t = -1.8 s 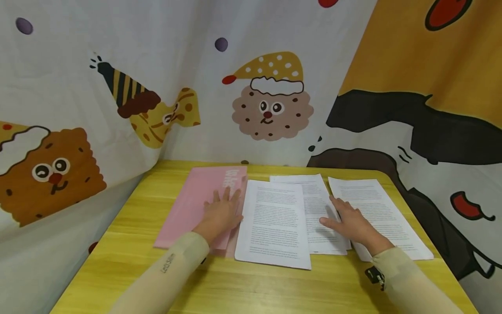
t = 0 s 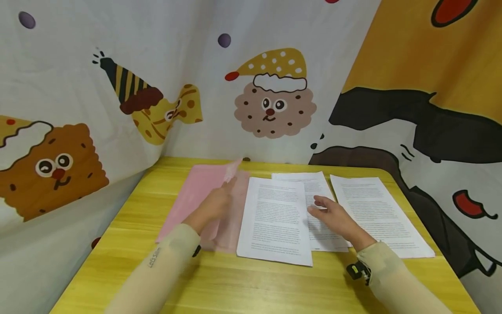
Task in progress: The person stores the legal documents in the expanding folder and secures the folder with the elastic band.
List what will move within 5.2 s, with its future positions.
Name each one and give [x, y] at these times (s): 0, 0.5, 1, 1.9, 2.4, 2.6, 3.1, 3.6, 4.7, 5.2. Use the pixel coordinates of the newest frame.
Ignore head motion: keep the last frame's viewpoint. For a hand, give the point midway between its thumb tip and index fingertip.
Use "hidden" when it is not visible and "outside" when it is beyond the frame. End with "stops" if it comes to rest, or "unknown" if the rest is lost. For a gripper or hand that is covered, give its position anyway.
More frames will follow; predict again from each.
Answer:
stack of printed documents: [276, 220] [276, 220] [282, 220] [271, 222] [270, 221] [270, 221] [270, 221] [266, 216] [290, 202] [270, 208]
left hand: [233, 185] [210, 183] [213, 189] [216, 192] [221, 198] [222, 198] [222, 199] [216, 192] [215, 188] [223, 188]
right hand: [313, 203] [312, 202] [311, 204] [310, 198] [299, 198] [292, 199] [297, 196] [285, 200] [311, 195] [288, 196]

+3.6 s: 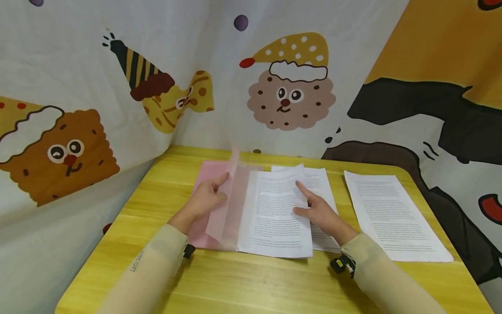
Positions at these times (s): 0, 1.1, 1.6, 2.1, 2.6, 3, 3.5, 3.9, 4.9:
stack of printed documents: [277, 212] [304, 200] [283, 205] [270, 194] [263, 197] [258, 196] [258, 198] [255, 199] [246, 204]
left hand: [227, 185] [226, 181] [234, 182] [238, 181] [238, 181] [238, 181] [243, 180] [244, 179] [247, 184]
right hand: [297, 196] [326, 192] [301, 193] [291, 187] [282, 190] [274, 190] [273, 191] [266, 192] [256, 194]

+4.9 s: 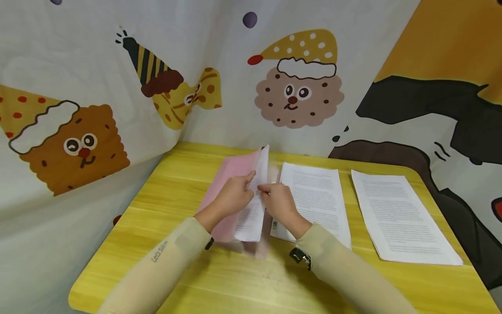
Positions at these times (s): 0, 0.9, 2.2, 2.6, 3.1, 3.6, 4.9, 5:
stack of printed documents: [252, 199] [258, 191] stops
stack of printed documents: [311, 205] [319, 208] [337, 195] [320, 220] [305, 214] [295, 203] [291, 200] [292, 201]
left hand: [253, 181] [242, 174] [231, 170] [239, 171] [245, 173] [245, 173] [254, 177] [256, 177]
right hand: [261, 191] [346, 192] [357, 184] [339, 200] [322, 187] [313, 192] stops

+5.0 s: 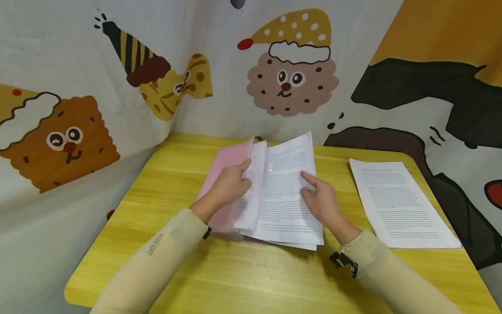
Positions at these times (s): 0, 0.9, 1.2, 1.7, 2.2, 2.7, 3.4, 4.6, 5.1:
pink expanding folder: [226, 188] [230, 188] [229, 187] [231, 187] [235, 191] [242, 194] [242, 195] [238, 192] [237, 187]
stack of printed documents: [285, 192] [281, 195] [278, 197] [275, 197] [272, 201] [268, 205] [260, 181] stops
stack of printed documents: [400, 202] [400, 202] [400, 202] [400, 202] [400, 202] [400, 202] [393, 203] [386, 207] [338, 223]
left hand: [250, 168] [257, 169] [256, 169] [254, 167] [255, 170] [258, 171] [241, 165] [230, 160] [226, 157]
right hand: [304, 180] [293, 185] [294, 181] [295, 199] [293, 190] [274, 187] [414, 196] [411, 201] [356, 214]

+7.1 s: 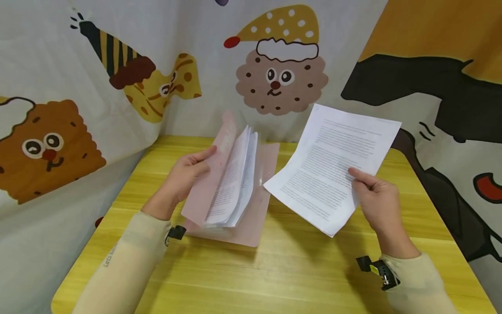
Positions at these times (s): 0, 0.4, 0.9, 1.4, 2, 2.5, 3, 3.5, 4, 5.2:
pink expanding folder: [227, 188] [230, 189] [230, 190] [226, 193] [242, 198] [247, 200] [247, 192] [255, 193] [253, 192] hidden
stack of printed documents: [335, 167] [332, 165] [334, 154] [283, 191] [279, 200] [278, 201] hidden hidden hidden hidden
left hand: [213, 157] [216, 158] [217, 159] [230, 161] [245, 166] [249, 168] [252, 165] [277, 161] [261, 195] unknown
right hand: [355, 174] [355, 171] [350, 164] [302, 186] [279, 190] [276, 195] [299, 185] [331, 180] [329, 185] [312, 185]

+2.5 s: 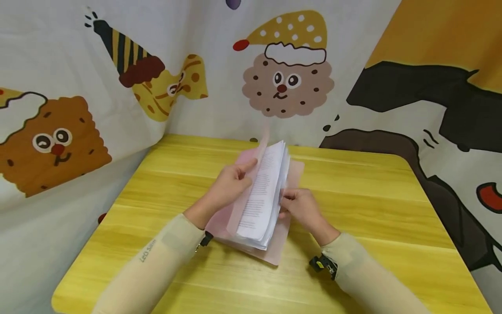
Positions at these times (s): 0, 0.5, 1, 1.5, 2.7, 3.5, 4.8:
pink expanding folder: [251, 201] [251, 193] [260, 194] [257, 194] hidden [258, 196] [258, 196]
left hand: [254, 169] [257, 166] [282, 163] [265, 197] unknown
right hand: [280, 198] [303, 188] [334, 184] [332, 189] [316, 188] [282, 196] [309, 188]

